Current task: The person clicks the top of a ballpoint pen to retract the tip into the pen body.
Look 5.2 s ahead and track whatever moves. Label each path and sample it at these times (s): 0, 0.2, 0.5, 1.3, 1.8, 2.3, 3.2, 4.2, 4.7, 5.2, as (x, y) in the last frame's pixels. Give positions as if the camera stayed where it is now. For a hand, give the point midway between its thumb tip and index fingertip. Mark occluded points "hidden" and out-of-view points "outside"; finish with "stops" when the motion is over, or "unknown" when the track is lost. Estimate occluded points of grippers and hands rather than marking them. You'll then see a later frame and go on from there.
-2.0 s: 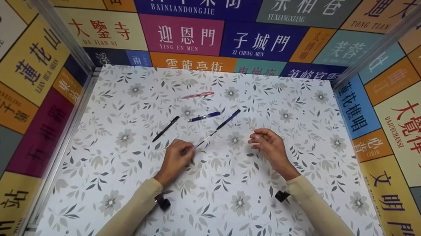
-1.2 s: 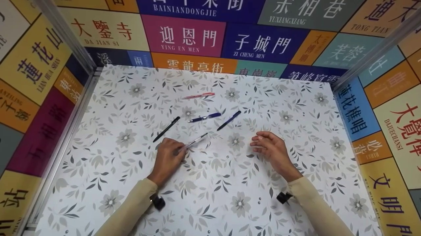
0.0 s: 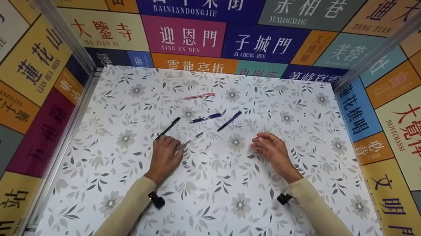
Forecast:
blue and silver ballpoint pen: (206, 119) (206, 119) (206, 119) (206, 119) (206, 119) (206, 119) (205, 118) (205, 118) (211, 117) (217, 121)
left hand: (186, 142) (187, 140) (191, 139) (199, 135) (201, 129) (203, 124) (207, 119) (206, 118) (211, 118) (217, 123)
right hand: (262, 135) (262, 135) (261, 136) (250, 140) (246, 142) (243, 143) (237, 147) (240, 148) (245, 145) (249, 143)

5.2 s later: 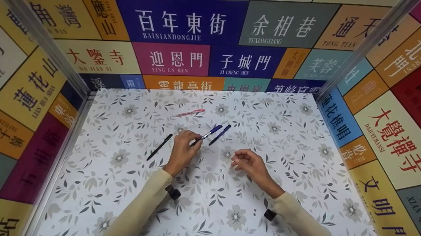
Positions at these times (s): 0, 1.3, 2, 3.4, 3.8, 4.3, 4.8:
blue and silver ballpoint pen: (207, 135) (220, 147) (227, 150) (231, 151) stops
left hand: (207, 137) (221, 148) (228, 150) (232, 153) (233, 154) stops
right hand: (239, 154) (244, 145) (242, 141) stops

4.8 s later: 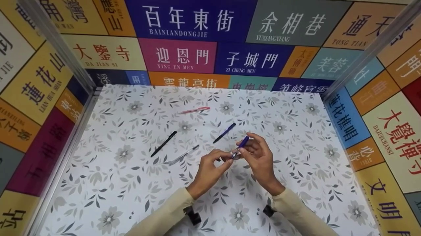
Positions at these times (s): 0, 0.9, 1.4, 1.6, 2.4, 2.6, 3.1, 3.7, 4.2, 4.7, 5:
blue and silver ballpoint pen: (237, 151) (236, 152) (237, 152) (237, 152) (236, 152) (236, 152) (234, 153) (217, 154) (210, 158) (207, 159) (206, 161)
left hand: (238, 155) (237, 156) (237, 156) (237, 156) (237, 156) (236, 156) (234, 157) (219, 158) (213, 160) (209, 162) (208, 163)
right hand: (247, 139) (247, 141) (247, 141) (247, 141) (246, 141) (246, 140) (247, 140) (252, 141) (252, 142) (258, 142) (259, 142)

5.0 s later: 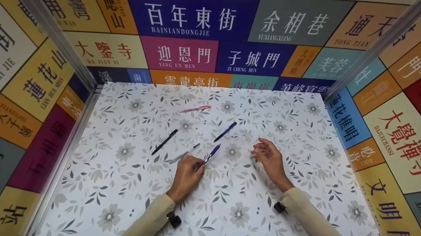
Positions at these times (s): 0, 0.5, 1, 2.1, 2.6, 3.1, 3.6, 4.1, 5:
left hand: (209, 162) (206, 163) (207, 164) (203, 145) (198, 135) (196, 128) (194, 122) (195, 116) (195, 111)
right hand: (260, 141) (262, 141) (261, 141) (270, 143) (274, 145) (275, 149) (274, 155) (272, 157) (272, 158)

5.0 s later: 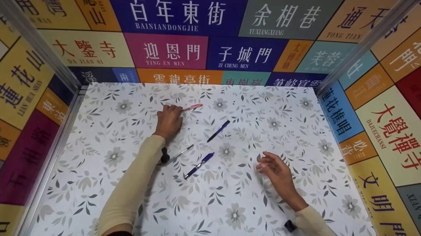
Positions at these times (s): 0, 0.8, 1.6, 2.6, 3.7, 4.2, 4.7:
red ballpoint pen: (188, 108) (187, 111) (192, 113) (211, 121) (223, 134) (227, 137) (229, 139)
left hand: (187, 110) (185, 114) (190, 115) (205, 126) (217, 138) (221, 142) (224, 144)
right hand: (266, 156) (266, 157) (263, 154) (260, 151) (253, 145) (253, 140) (249, 138)

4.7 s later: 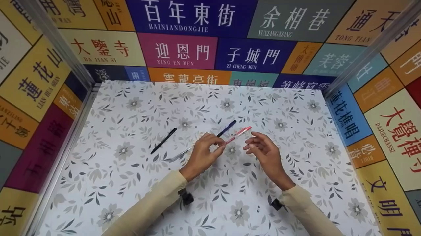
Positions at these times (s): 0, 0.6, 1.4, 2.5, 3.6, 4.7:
red ballpoint pen: (236, 136) (239, 140) (242, 142) (243, 141) (242, 144) (241, 145)
left hand: (230, 142) (233, 146) (236, 149) (238, 150) (240, 154) (239, 155)

